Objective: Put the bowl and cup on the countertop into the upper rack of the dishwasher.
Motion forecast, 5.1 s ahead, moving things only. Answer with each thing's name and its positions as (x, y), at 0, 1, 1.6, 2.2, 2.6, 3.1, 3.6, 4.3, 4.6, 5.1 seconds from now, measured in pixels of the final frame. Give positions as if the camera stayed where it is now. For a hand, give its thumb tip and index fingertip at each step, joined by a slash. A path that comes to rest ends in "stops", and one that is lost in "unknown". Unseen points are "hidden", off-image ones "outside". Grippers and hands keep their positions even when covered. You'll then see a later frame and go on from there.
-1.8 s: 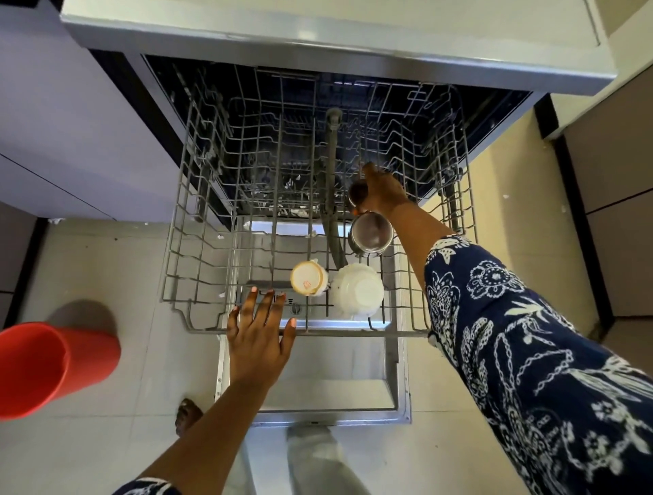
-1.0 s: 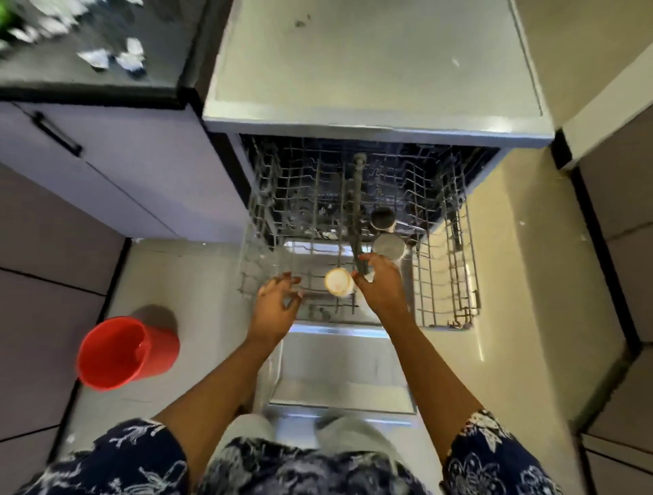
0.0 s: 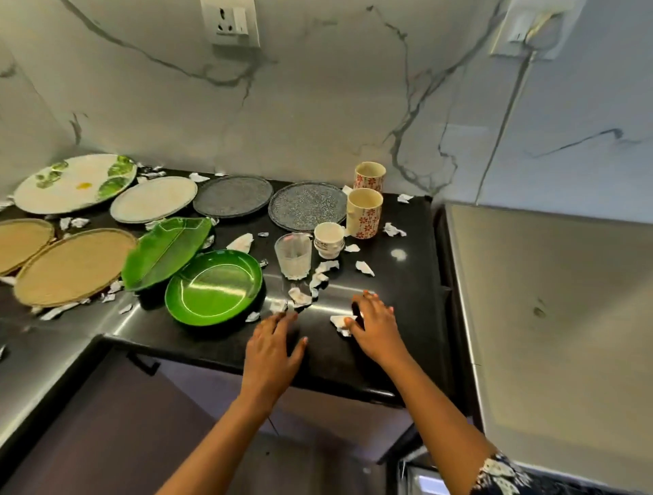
clear plastic cup: (294, 255) (286, 233) (367, 491) outside outside outside outside outside outside outside
small white cup with patterned band: (329, 240) (346, 225) outside outside outside outside outside outside outside outside
left hand: (305, 336)/(292, 314) (311, 250)/(275, 217) outside/(368, 452) outside outside outside outside outside outside outside
right hand: (346, 316)/(354, 294) (332, 244)/(352, 212) outside outside outside outside outside outside outside outside

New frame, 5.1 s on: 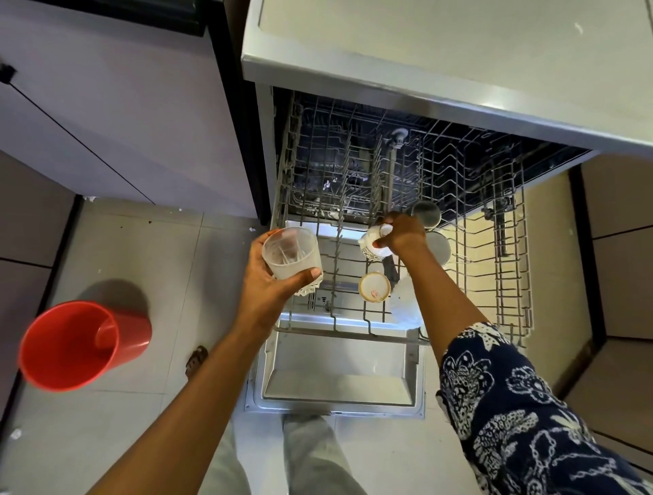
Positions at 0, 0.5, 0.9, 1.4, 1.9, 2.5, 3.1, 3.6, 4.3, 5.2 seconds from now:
clear plastic cup: (294, 259) (294, 248) (301, 247) (297, 262) (305, 282) (337, 319) (348, 270) (332, 278) (332, 279) (332, 286)
left hand: (320, 275)/(288, 233) (318, 265)/(287, 226) (326, 263)/(291, 224) (320, 278)/(287, 237) (328, 292)/(285, 239) (354, 342)/(328, 277) (281, 266)/(266, 243) (273, 264)/(267, 244) stops
right hand: (373, 242)/(385, 220) (371, 238)/(384, 215) (363, 237)/(379, 212) (365, 237)/(381, 218) (375, 236)/(383, 228) (358, 291)/(329, 299) (338, 259)/(366, 238) (325, 282)/(342, 247) (334, 288)/(340, 247) (335, 291)/(345, 249)

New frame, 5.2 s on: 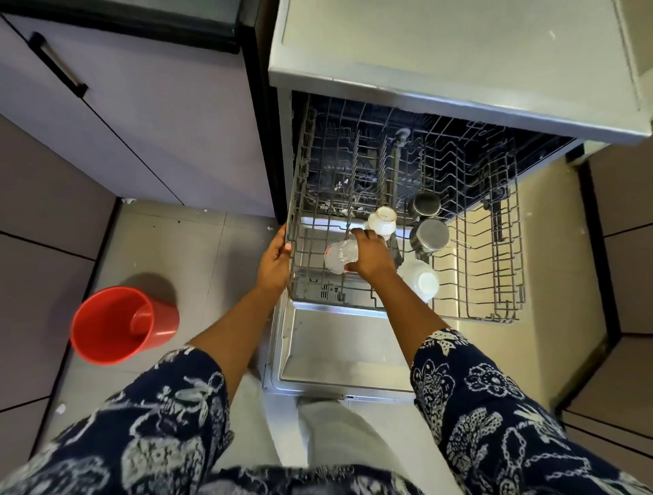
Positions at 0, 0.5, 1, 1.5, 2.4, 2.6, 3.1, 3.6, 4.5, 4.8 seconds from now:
red floral mug: hidden outside outside outside outside outside outside (263, 138) (256, 158) (256, 160)
red floral mug: hidden outside outside outside outside outside outside (412, 161) (345, 203) (343, 204)
left hand: (291, 244)/(288, 225) (164, 53)/(165, 35) outside outside outside outside outside (271, 151)/(249, 107) (260, 156)/(247, 132) (260, 157)/(248, 134)
right hand: (344, 267)/(353, 231) (261, 61)/(268, 55) outside outside outside outside outside (395, 171)/(431, 135) (337, 213)/(349, 176) (336, 207)/(339, 164)

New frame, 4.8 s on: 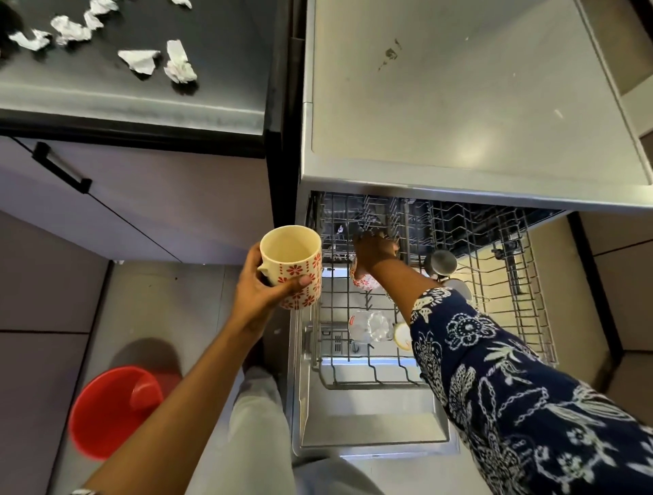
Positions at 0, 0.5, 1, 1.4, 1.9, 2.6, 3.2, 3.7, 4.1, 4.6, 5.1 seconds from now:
red floral mug: (292, 266) (293, 269) (294, 266) (301, 263) (293, 265) (291, 264) (358, 311) (399, 338) (399, 273) (389, 218) (374, 224)
left hand: (309, 285)/(280, 239) (311, 286)/(283, 245) (311, 281)/(282, 242) (319, 279)/(289, 240) (311, 279)/(281, 241) (307, 280)/(279, 243) (375, 342)/(346, 282) (432, 376)/(384, 303) (351, 283)/(336, 261) (328, 278)/(316, 255) (334, 281)/(321, 252)
right hand: (358, 279)/(356, 233) (371, 281)/(355, 242) (366, 275)/(357, 234) (354, 271)/(369, 235) (358, 271)/(373, 236) (358, 276)/(371, 238) (380, 313)/(370, 312) (432, 341)/(393, 335) (422, 273)/(416, 277) (385, 209)/(412, 203) (363, 220)/(387, 198)

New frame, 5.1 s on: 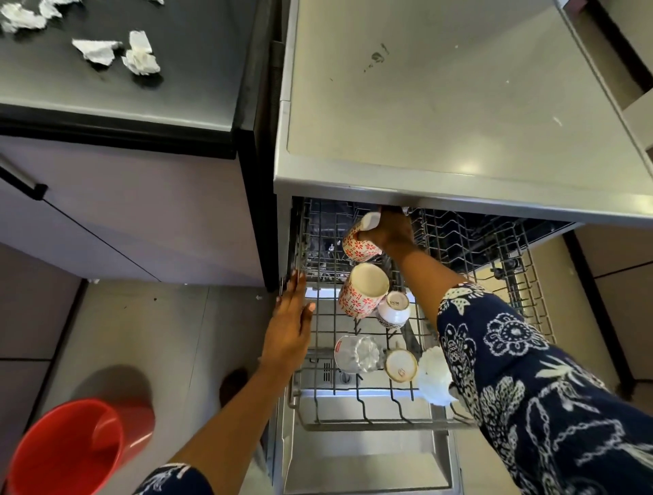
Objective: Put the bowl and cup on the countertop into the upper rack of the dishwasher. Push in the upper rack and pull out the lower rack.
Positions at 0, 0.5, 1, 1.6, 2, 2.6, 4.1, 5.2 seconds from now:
upper dishwasher rack: (413, 311) (413, 311) (413, 311) (413, 311) (413, 311) (429, 313) (424, 226) (423, 230)
left hand: (315, 300)/(301, 268) (316, 303)/(299, 271) (317, 304)/(301, 273) (370, 417)/(345, 380) (379, 443)/(353, 404) (380, 439)/(355, 402) (369, 288)/(371, 255) (365, 290)/(375, 257)
right hand: (351, 235)/(377, 212) (354, 235)/(380, 218) (361, 239)/(382, 223) (456, 401)/(453, 381) (480, 428)/(477, 396) (470, 419)/(489, 389) (452, 285)/(451, 263) (431, 293)/(428, 264)

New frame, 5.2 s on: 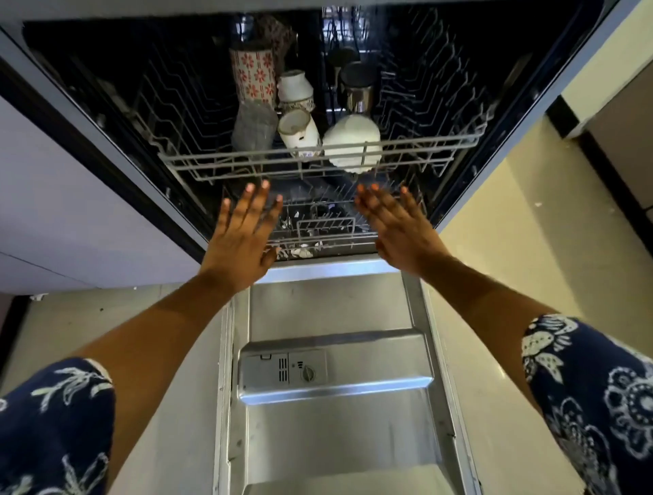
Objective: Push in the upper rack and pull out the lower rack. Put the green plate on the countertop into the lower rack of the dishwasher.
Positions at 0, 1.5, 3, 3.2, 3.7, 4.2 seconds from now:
lower dishwasher rack: (318, 216) (327, 302) (307, 259) (307, 259) hidden hidden
left hand: (277, 246)/(276, 194) (307, 440)/(288, 394) unknown
right hand: (379, 238)/(360, 194) (377, 424)/(383, 389) unknown

